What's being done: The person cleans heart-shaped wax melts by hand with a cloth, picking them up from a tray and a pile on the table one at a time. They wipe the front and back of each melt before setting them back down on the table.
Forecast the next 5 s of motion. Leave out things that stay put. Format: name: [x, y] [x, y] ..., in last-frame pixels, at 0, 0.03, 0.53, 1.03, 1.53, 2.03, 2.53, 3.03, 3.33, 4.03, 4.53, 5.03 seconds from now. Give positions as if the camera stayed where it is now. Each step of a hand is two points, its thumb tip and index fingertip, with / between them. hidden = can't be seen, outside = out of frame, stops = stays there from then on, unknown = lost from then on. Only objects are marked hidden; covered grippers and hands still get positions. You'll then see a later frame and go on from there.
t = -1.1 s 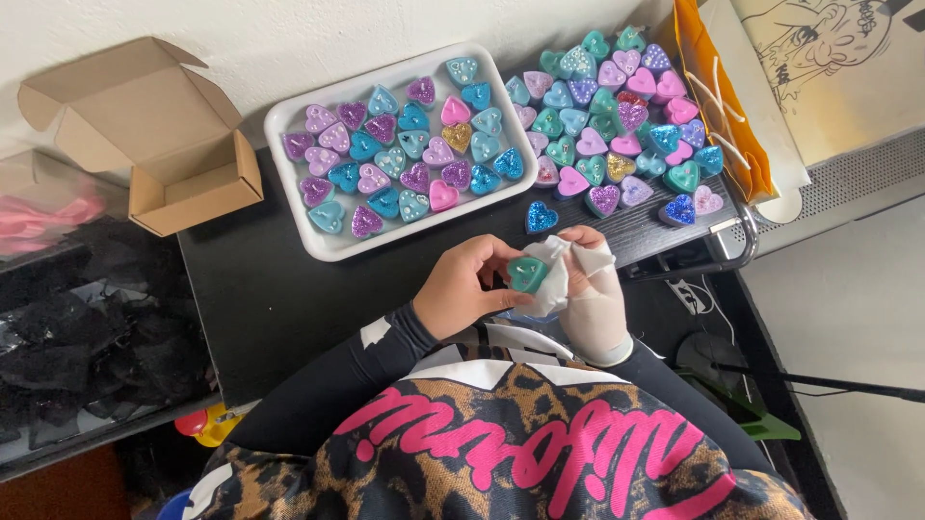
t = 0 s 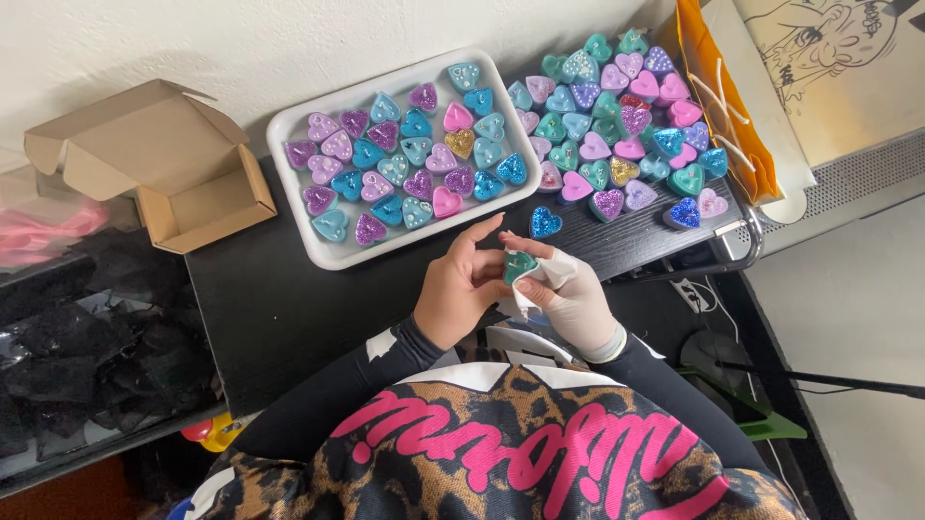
teal-green heart wax melt: [519, 267] [519, 267] [519, 270] [523, 267] [537, 279] [525, 273] [314, 257] [331, 245] [343, 235] [339, 233] [347, 221] [347, 221]
white cleaning cloth: [546, 277] [548, 277] [544, 285] [559, 278] [557, 285] [549, 313] [563, 291] [562, 285] [566, 283] [564, 284] [570, 282] [537, 277]
left hand: [516, 288]/[497, 218] [515, 289]/[498, 219] [518, 290]/[521, 237] [527, 292]/[516, 245] [532, 303]/[533, 256] [525, 296]/[519, 252] [331, 271]/[294, 250] [342, 260]/[308, 234] [358, 247]/[318, 212] [355, 244]/[314, 210] [370, 225]/[314, 215] [512, 301]/[513, 277]
right hand: [520, 282]/[511, 240] [517, 285]/[509, 242] [536, 274]/[534, 252] [559, 264]/[559, 252] [579, 277]/[516, 263] [549, 290]/[534, 289] [577, 267]/[545, 267] [577, 261]/[546, 258] [588, 262]/[553, 255] [584, 261]/[549, 256] [576, 257]/[555, 252] [537, 278]/[557, 247]

